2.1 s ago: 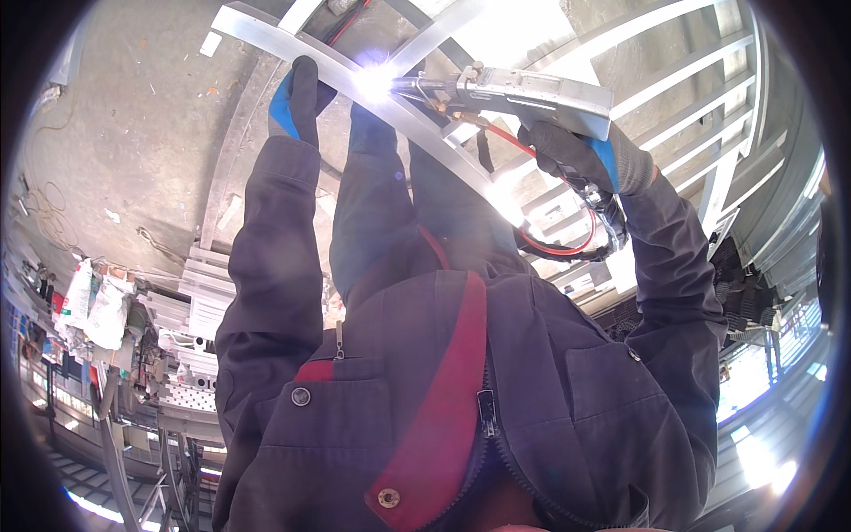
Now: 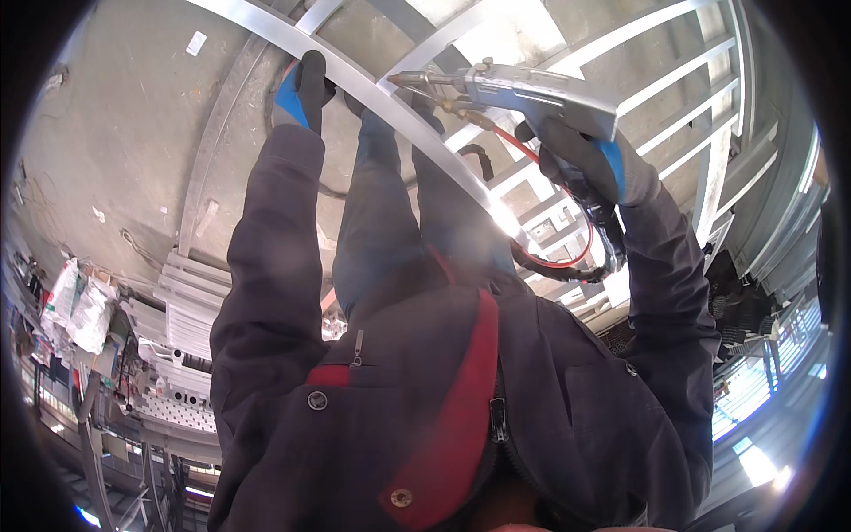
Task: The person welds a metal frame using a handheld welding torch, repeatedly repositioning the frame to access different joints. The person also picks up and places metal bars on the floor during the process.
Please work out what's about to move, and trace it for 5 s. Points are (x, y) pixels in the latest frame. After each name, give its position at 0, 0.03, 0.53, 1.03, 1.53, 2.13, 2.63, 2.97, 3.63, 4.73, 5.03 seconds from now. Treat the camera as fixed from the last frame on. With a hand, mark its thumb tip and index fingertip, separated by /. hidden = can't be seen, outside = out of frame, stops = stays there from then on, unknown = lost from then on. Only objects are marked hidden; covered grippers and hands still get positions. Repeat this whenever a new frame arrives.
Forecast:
handheld welding torch: (532, 96) (529, 94) (519, 86) (520, 84) (522, 86) (526, 92) (531, 99) (576, 140) (570, 169) (562, 161) (561, 163)
left hand: (315, 51)/(326, 53) (313, 52)/(325, 53) (318, 55)/(324, 57) (315, 54)/(325, 56) (314, 56)/(318, 55) (311, 54)/(320, 56) (312, 54)/(319, 56) (310, 54)/(317, 59) (366, 81)/(364, 88) stops
right hand: (554, 139)/(535, 138) (547, 134)/(528, 134) (537, 127)/(520, 127) (539, 139)/(521, 117) (533, 131)/(520, 122) (529, 124)/(521, 130) (540, 146)/(527, 136) (588, 180)/(569, 175) (575, 197)/(562, 191) (564, 194)/(557, 188) (564, 195)/(556, 189)

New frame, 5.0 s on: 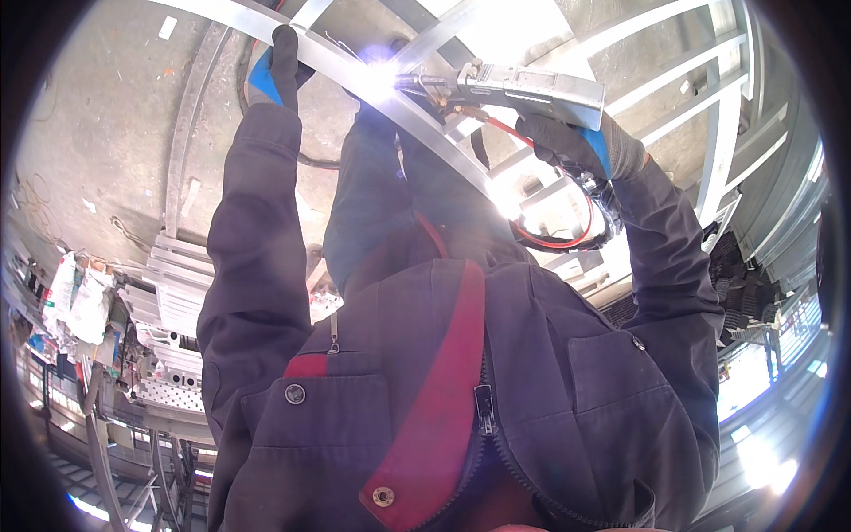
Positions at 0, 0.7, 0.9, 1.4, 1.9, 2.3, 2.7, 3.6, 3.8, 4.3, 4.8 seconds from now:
handheld welding torch: (525, 90) (536, 105) (575, 132) (627, 249) (601, 191) (580, 162) (567, 160) stops
left hand: (285, 27)/(297, 35) (284, 29)/(296, 36) (284, 26)/(296, 34) (303, 39)/(311, 35) (374, 87)/(374, 82) (389, 98)/(382, 89) (392, 100)/(380, 88) (390, 99)/(379, 89) (391, 99)/(380, 89) (389, 97)/(381, 88) (396, 99)/(384, 86)
right hand: (530, 129)/(522, 124) (541, 142)/(531, 133) (584, 173)/(558, 164) (618, 292)/(609, 274) (608, 219)/(593, 217) (582, 207)/(568, 192) (573, 200)/(561, 192) (573, 195)/(567, 200) (572, 195)/(565, 196) (571, 205)/(559, 190) (566, 208)/(553, 193)

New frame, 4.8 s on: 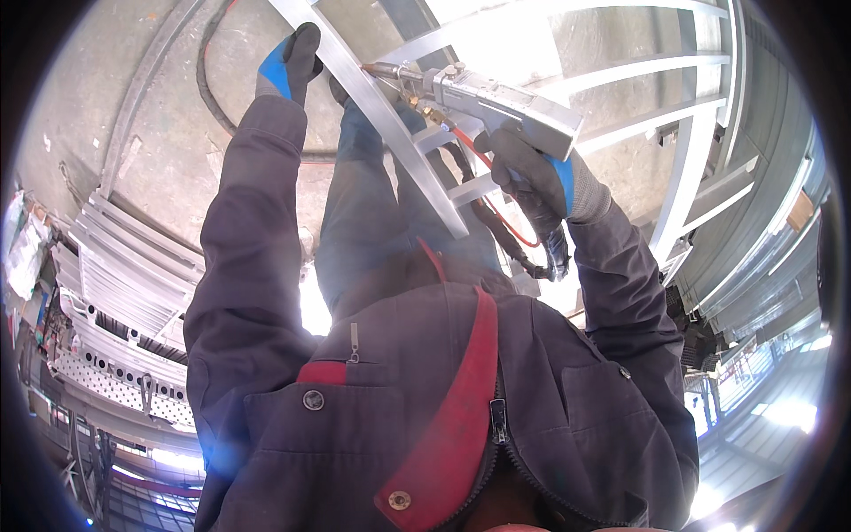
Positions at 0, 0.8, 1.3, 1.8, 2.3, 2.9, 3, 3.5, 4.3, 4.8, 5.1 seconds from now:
handheld welding torch: (501, 106) (503, 110) (504, 109) (505, 109) (503, 106) (505, 107) (504, 108) (509, 114) (540, 186) (529, 187) (529, 188)
right hand: (498, 167)/(482, 146) (505, 163)/(490, 153) (504, 161)/(489, 152) (504, 167)/(491, 156) (505, 159)/(487, 150) (505, 171)/(488, 152) (504, 170)/(489, 149) (509, 164)/(494, 154) (540, 213)/(523, 210) (528, 216)/(512, 213) (527, 222)/(512, 214)

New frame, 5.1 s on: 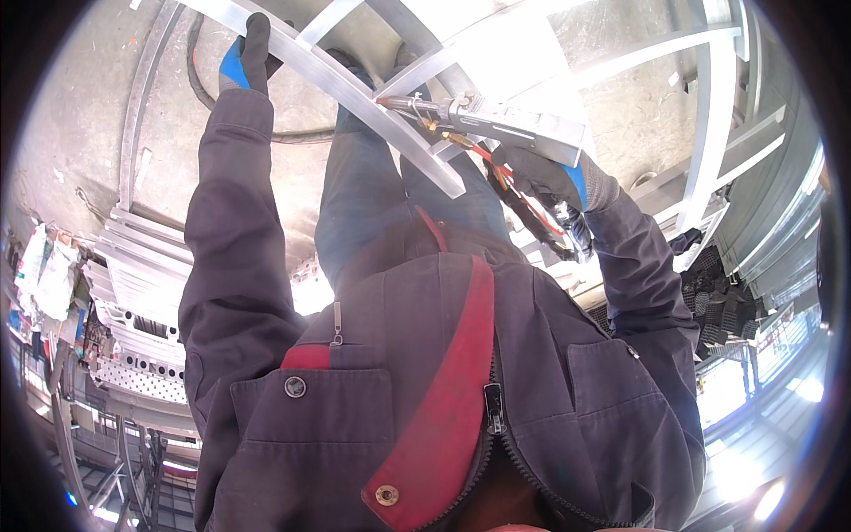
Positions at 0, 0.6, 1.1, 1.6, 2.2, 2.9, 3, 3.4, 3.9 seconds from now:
handheld welding torch: (512, 126) (511, 123) (510, 123) (513, 129) (546, 166) (554, 207) (552, 201) (545, 190) (543, 186)
left hand: (260, 17)/(269, 21) (260, 17)/(269, 21) (258, 19)/(265, 24) (259, 19)/(261, 23) (254, 17)/(266, 21) (336, 62)/(334, 59) (331, 62)/(332, 58) (331, 62)/(333, 60) (331, 61)/(341, 64)
right hand: (513, 167)/(498, 161) (517, 155)/(509, 154) (515, 149)/(511, 145) (517, 156)/(513, 150) (538, 202)/(528, 188) (548, 240)/(537, 231) (553, 228)/(537, 229) (546, 232)/(535, 221) (541, 226)/(530, 215)

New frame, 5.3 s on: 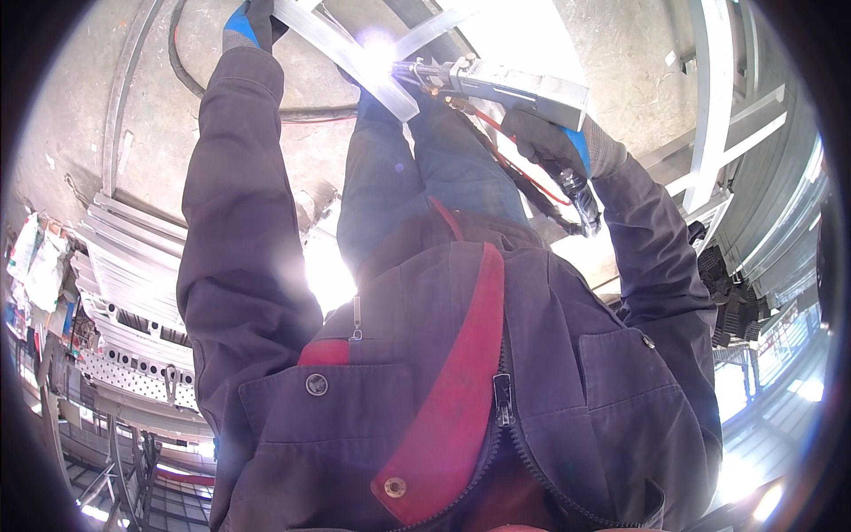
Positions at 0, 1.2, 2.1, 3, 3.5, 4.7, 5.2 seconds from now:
handheld welding torch: (519, 90) (640, 156) (613, 122) (609, 119) hidden hidden hidden
left hand: outside outside/(258, 1) (280, 91)/(287, 86) unknown
right hand: (520, 130)/(510, 130) (639, 184)/(603, 176) (598, 113)/(593, 116) (589, 157)/(596, 160) (577, 177)/(589, 179) outside outside

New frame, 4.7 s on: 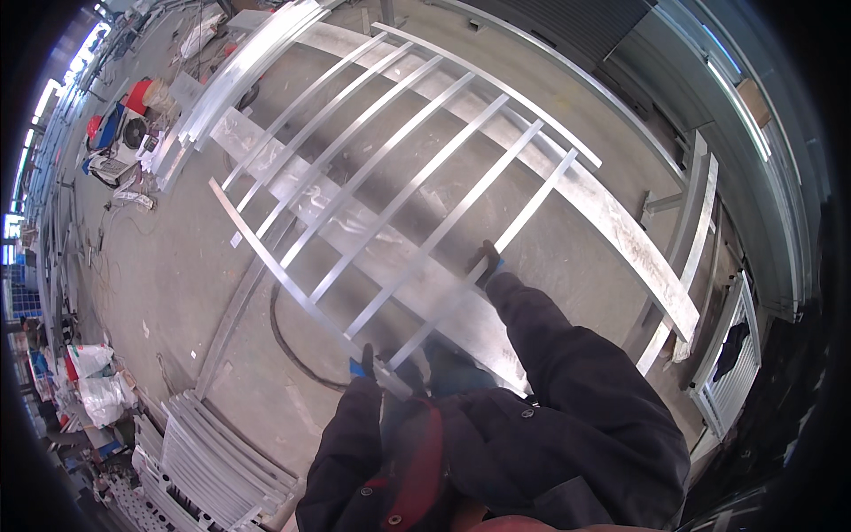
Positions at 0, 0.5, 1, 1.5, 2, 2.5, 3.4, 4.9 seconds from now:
silver metal railing frame: (376, 160) (351, 158) (326, 158) (331, 160) (320, 140) (330, 110) (602, 86) (476, 196)
left hand: (369, 345)/(370, 349) (314, 348)/(310, 346) (282, 339)/(279, 338) (285, 340)/(281, 340) (278, 347)/(276, 348) (186, 282)/(190, 286) (229, 221)/(221, 193) (288, 201)/(283, 203)
right hand: (483, 240)/(483, 253) (449, 263)/(439, 277) (445, 273)/(448, 284) (383, 182)/(397, 161) (380, 137)/(380, 131) (372, 83)/(386, 76) (354, 78)/(385, 86) (445, 201)/(440, 213)

